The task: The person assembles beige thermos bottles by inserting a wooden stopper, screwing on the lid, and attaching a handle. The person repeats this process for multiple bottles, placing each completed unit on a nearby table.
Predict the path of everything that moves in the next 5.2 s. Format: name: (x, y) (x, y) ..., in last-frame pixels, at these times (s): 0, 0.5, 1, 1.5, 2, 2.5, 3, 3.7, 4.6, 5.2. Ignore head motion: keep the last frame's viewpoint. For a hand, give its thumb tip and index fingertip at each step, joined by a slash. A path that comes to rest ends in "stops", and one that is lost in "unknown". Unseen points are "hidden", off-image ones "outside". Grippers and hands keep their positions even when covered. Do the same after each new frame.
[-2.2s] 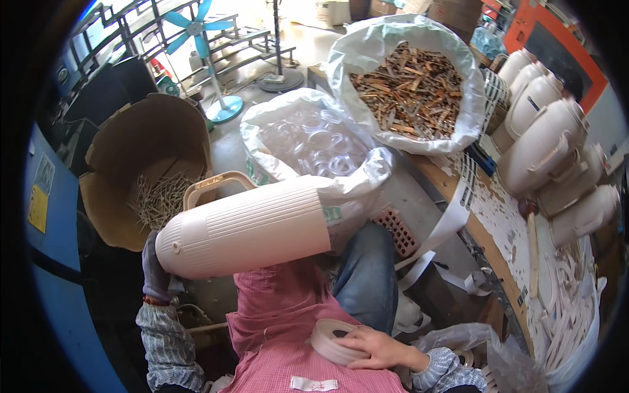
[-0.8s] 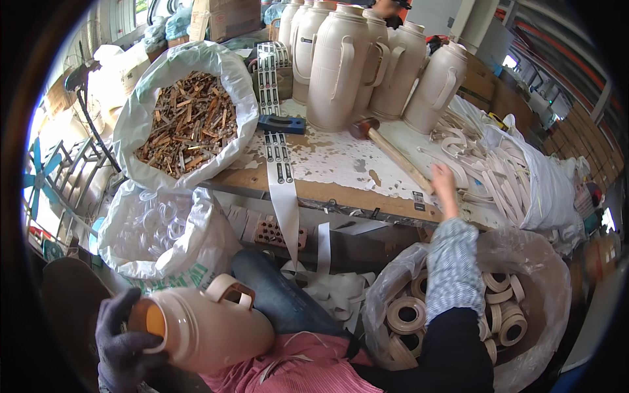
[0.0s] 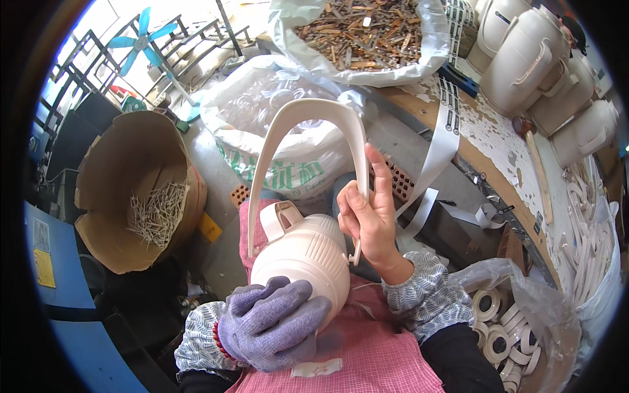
beige ribbed thermos body: (303, 263) (301, 300) (343, 289) (257, 295) (528, 97) (541, 77) stops
beige U-shaped carry handle: (314, 110) (258, 172) (270, 191) (130, 227) (513, 51) hidden hidden hidden hidden hidden
beige ribbed thermos body: hidden hidden hidden hidden hidden hidden (277, 385) (277, 385) (268, 385) (119, 283)
left hand: (324, 337)/(313, 331) (244, 260)/(254, 246) (288, 273)/(293, 266) (225, 244)/(246, 232) (280, 251)/(295, 210) (249, 237)/(242, 208) (255, 375)/(248, 374) (284, 380)/(280, 373) (261, 377)/(255, 378) (79, 243)/(80, 236)
right hand: (350, 188)/(367, 145) (327, 234)/(324, 192) (345, 227)/(329, 216) (284, 208)/(273, 171) (561, 133)/(563, 121) (485, 100)/(499, 87) (481, 109)/(480, 105) (430, 122)/(429, 116) (384, 141)/(383, 136) (373, 177)/(376, 170)

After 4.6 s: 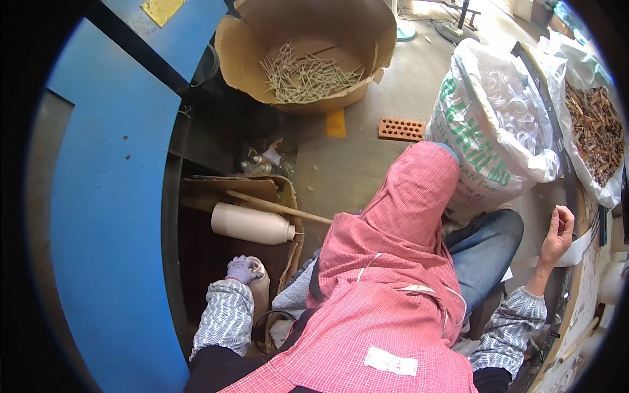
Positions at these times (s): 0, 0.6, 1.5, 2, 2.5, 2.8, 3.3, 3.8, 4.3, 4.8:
beige ribbed thermos body: (255, 287) (569, 123) (467, 198) (468, 198) (457, 206) (458, 207) (473, 210) (495, 97) (449, 68) (497, 19)
small black label sticker: hidden (553, 221) (474, 183) (477, 181) (469, 183) (468, 185) (465, 206) hidden hidden hidden
left hand: (258, 276)/(250, 271) outside (467, 164)/(480, 141) (487, 122)/(481, 101) (480, 121)/(471, 117) (481, 123)/(472, 117) (513, 98)/(501, 107) (388, 56)/(371, 36) (328, 27)/(317, 21) (472, 56)/outside
right hand: (554, 213)/(556, 208) (554, 232)/(560, 230) (485, 183)/(485, 188) (475, 181)/(488, 186) (478, 184)/(482, 190) (479, 184)/(482, 191) (490, 187)/(484, 183) (478, 164)/(476, 150) (520, 117)/(528, 118) (550, 150)/(547, 155)

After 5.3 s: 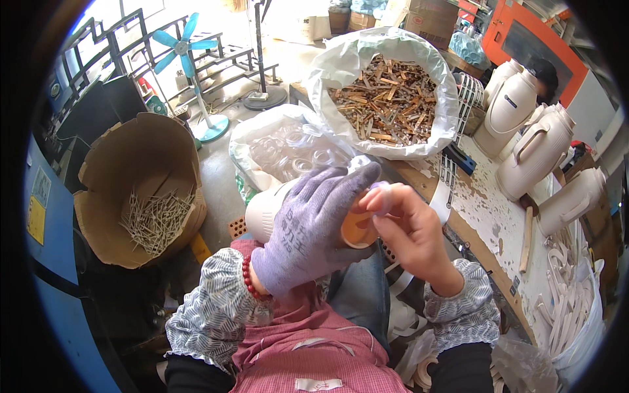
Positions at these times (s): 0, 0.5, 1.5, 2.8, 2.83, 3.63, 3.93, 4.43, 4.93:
beige ribbed thermos body: (290, 213) (282, 216) (295, 312) (318, 320) (319, 320) (308, 289) (314, 291) (305, 306) (308, 307)
small copper-coloured trim piece: hidden hidden hidden hidden hidden hidden (396, 112) (363, 165) (299, 267)
left hand: (363, 249)/(370, 171) (356, 264)/(372, 200) (208, 287)/(206, 265) (300, 286)/(305, 273) (300, 287)/(305, 273) (283, 313)/(290, 292) (283, 320)/(290, 302) (295, 272)/(307, 259) (294, 259)/(302, 253)
right hand: (380, 218)/(369, 205) (354, 244)/(348, 237) (390, 123)/(387, 122) (322, 276)/(318, 269) (322, 276)/(319, 269) (376, 120)/(380, 118) (395, 113)/(396, 107) (295, 260)/(293, 262) (306, 264)/(290, 254)

